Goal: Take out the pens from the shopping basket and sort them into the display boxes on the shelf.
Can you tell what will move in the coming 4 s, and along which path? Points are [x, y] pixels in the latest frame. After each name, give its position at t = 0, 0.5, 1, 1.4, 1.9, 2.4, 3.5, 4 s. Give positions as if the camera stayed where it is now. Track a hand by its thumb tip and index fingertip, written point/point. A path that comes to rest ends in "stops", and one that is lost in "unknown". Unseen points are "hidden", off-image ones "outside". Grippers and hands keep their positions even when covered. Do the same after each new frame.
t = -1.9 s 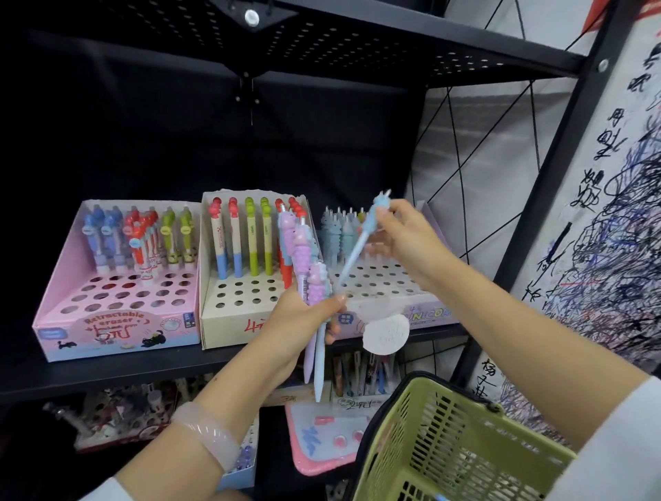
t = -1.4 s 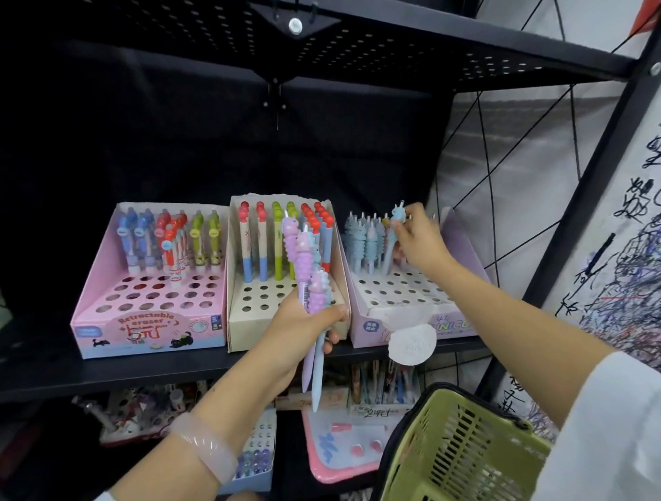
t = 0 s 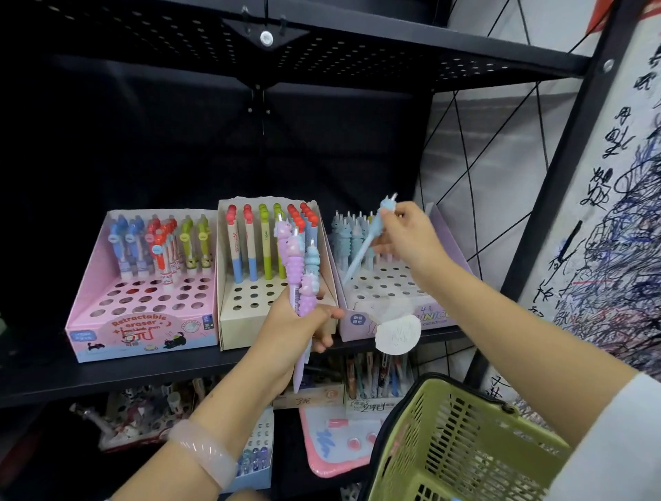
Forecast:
light blue unicorn pen: [369, 240] [360, 238] [357, 247] hidden hidden hidden hidden hidden
light blue unicorn pen: [312, 273] [304, 274] [310, 274] [329, 265] [378, 237] [361, 254] hidden hidden
purple unicorn pen: [284, 250] [276, 257] [279, 256] [292, 257] [284, 261] [277, 263] [436, 223] [424, 238]
purple unicorn pen: [295, 291] [284, 296] [287, 296] [302, 297] [293, 299] [286, 299] [370, 241] [354, 244]
purple unicorn pen: [304, 331] [294, 334] [298, 335] [311, 336] [300, 340] [294, 340] [371, 265] [360, 270]
left hand: [325, 310]/[326, 294] [317, 315]/[315, 300] [322, 316]/[325, 306] [338, 315]/[338, 300] [328, 316]/[319, 308] [322, 314]/[313, 306] [375, 259]/[367, 281] [368, 266]/[364, 279]
right hand: [383, 209]/[380, 214] [364, 212]/[370, 213] [348, 242]/[356, 232] [329, 246]/[323, 258] [385, 213]/[387, 220] [357, 251]/[366, 255] [441, 201]/[442, 201] [429, 229]/[427, 227]

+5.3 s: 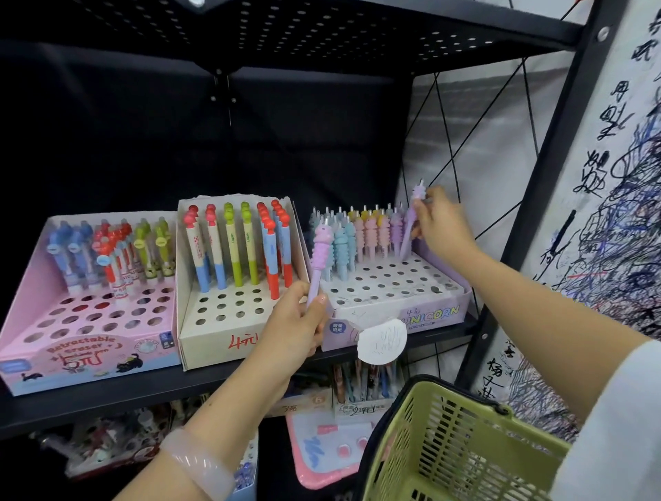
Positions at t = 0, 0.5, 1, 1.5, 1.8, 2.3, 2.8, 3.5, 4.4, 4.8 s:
purple unicorn pen: [411, 220] [403, 237] [404, 236] hidden hidden hidden hidden hidden hidden hidden
purple unicorn pen: [317, 274] [309, 275] [312, 270] [414, 213] [423, 229] [419, 236] stops
purple unicorn pen: hidden hidden hidden hidden hidden hidden hidden hidden outside [463, 485]
purple unicorn pen: hidden hidden hidden hidden hidden hidden hidden hidden outside [439, 461]
pink unicorn pen: hidden hidden hidden hidden hidden hidden hidden hidden outside [430, 481]
left hand: [322, 290]/[327, 299] [315, 291]/[319, 301] [320, 289]/[326, 299] [326, 282]/[330, 257] [326, 284]/[331, 262] [324, 290]/[330, 269] [364, 320]/[369, 294] outside/[450, 475] outside/[451, 472] outside/[447, 444]
right hand: [415, 197]/[417, 199] [404, 232]/[408, 236] [307, 243]/[308, 256] [418, 190]/[418, 196] [427, 216]/[429, 218] [422, 237]/[420, 249] [435, 306]/[419, 302] outside [460, 500]/[457, 468] [422, 458]/[418, 422]

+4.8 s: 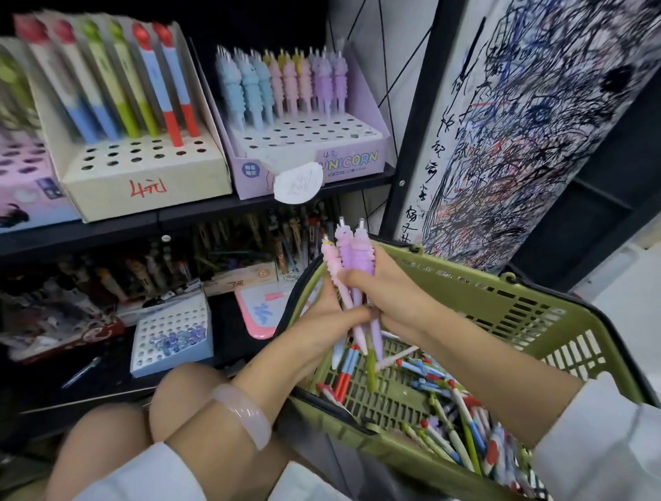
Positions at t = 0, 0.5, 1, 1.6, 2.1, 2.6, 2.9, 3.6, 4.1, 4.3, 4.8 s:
purple unicorn pen: [370, 289] [337, 221] [276, 168] [298, 45] [343, 67] [338, 83] [334, 89] [334, 89] [334, 89] [334, 89] hidden
purple unicorn pen: hidden hidden hidden [259, 114] [244, 107] [241, 115] [231, 116] [287, 45] [355, 68] [347, 77] [340, 59]
purple unicorn pen: [352, 277] [319, 208] [259, 160] [244, 89] [230, 93] [228, 96] [218, 100] [209, 114] [212, 109] stops
pink unicorn pen: [344, 292] [310, 231] [244, 185] [233, 124] [219, 126] [216, 129] [206, 133] [194, 145] stops
lime green pen: [371, 356] [321, 308] [258, 270] [260, 212] [251, 199] [247, 203] [238, 210] [230, 228] [228, 222] [228, 224] [227, 229]
red and white eraser pen: [340, 336] hidden hidden hidden hidden hidden hidden [218, 194] stops
left hand: [373, 307]/[362, 268] [348, 237]/[354, 257] [286, 190]/[296, 170] [272, 123]/[272, 122] [247, 119]/[257, 121] [245, 122]/[253, 123] [236, 126]/[243, 127] [226, 135]/[234, 141] [226, 134]/[234, 141] [231, 137]/[237, 150] [231, 137]/[238, 149]
right hand: [336, 275]/[333, 248] [294, 184]/[305, 178] [246, 125]/[269, 97] outside/[299, 27] [343, 33]/[349, 46] [332, 70]/[339, 81] [331, 72]/[341, 72] [302, 9]/[297, 30] [356, 53]/[367, 56] [348, 64]/[354, 65] [273, 68]/[269, 76]

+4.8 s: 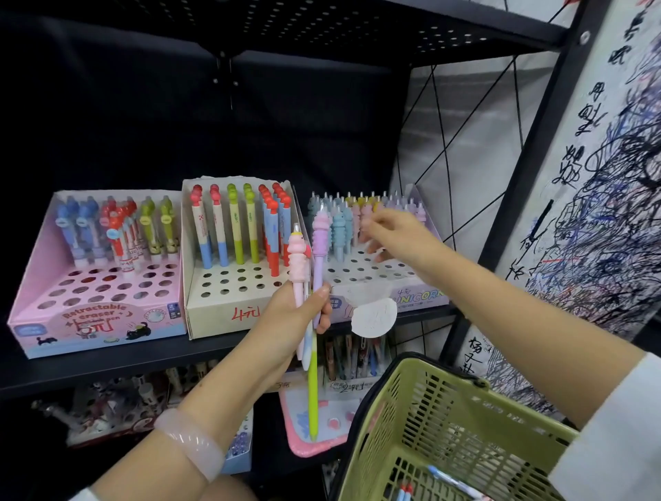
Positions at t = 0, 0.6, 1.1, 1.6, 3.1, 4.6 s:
purple unicorn pen: [319, 263] [404, 204] [420, 228] [412, 232] stops
pink unicorn pen: [299, 289] [293, 288] [302, 287] [298, 292] [366, 217] [359, 227]
lime green pen: [313, 367] [307, 363] [316, 361] [311, 365] [279, 364] [51, 374]
red and white eraser pen: [308, 333] [304, 329] [312, 330] [308, 332] [279, 306] [97, 215]
left hand: [327, 283]/[331, 293] [317, 286]/[326, 284] [324, 288]/[332, 286] [322, 290]/[329, 290] [294, 288]/[299, 290] [31, 304]/[34, 288]
right hand: [363, 223]/[357, 226] [411, 181]/[408, 189] [417, 215]/[423, 220] [393, 229]/[402, 224] [367, 197]/[376, 198] [88, 170]/[91, 174]

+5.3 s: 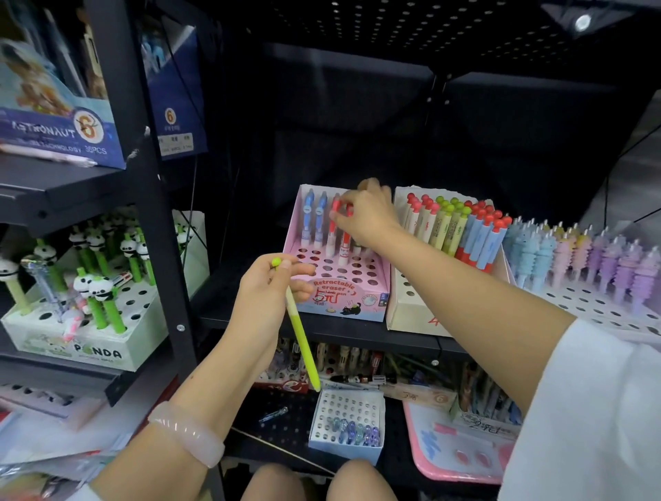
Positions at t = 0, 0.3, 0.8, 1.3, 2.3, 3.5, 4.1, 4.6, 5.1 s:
lime green pen: [296, 323] [314, 295] [449, 218] [455, 221] [443, 241] stops
left hand: [283, 259]/[298, 259] [293, 233]/[309, 235] [371, 261]/[373, 234] [376, 276]/[385, 251] [537, 406]/[553, 381] outside outside outside outside
right hand: [334, 209]/[339, 197] [318, 262]/[316, 268] [443, 218]/[446, 226] [454, 219]/[460, 229] [561, 360]/[545, 359] outside outside outside outside

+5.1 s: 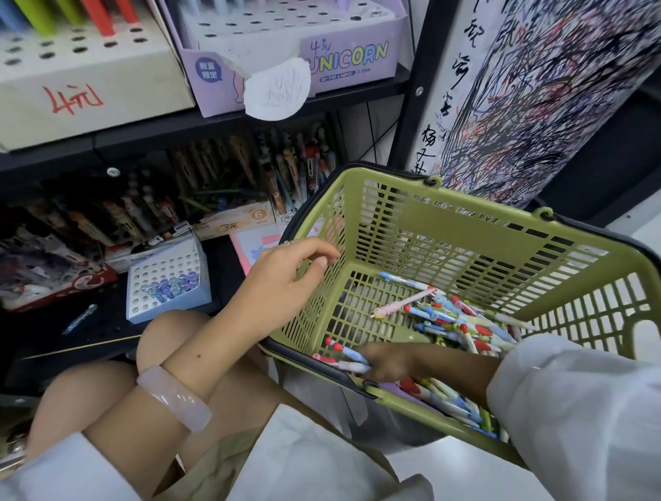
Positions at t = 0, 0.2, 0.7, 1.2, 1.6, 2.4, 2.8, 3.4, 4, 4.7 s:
red and white eraser pen: [349, 366] [358, 311] [379, 192] [381, 111] [276, 79] outside outside outside outside outside
bunch of assorted pens: [370, 370] [385, 338] [381, 246] [355, 202] [226, 167] outside outside outside outside outside
left hand: [326, 255]/[347, 258] [328, 251]/[348, 253] [399, 269]/[403, 232] [379, 212]/[392, 208] [261, 168]/[267, 190] outside outside outside outside outside
right hand: [356, 378]/[357, 376] [356, 326]/[366, 331] [362, 216]/[356, 207] [362, 140]/[341, 139] [268, 109]/[255, 145] outside outside outside outside outside

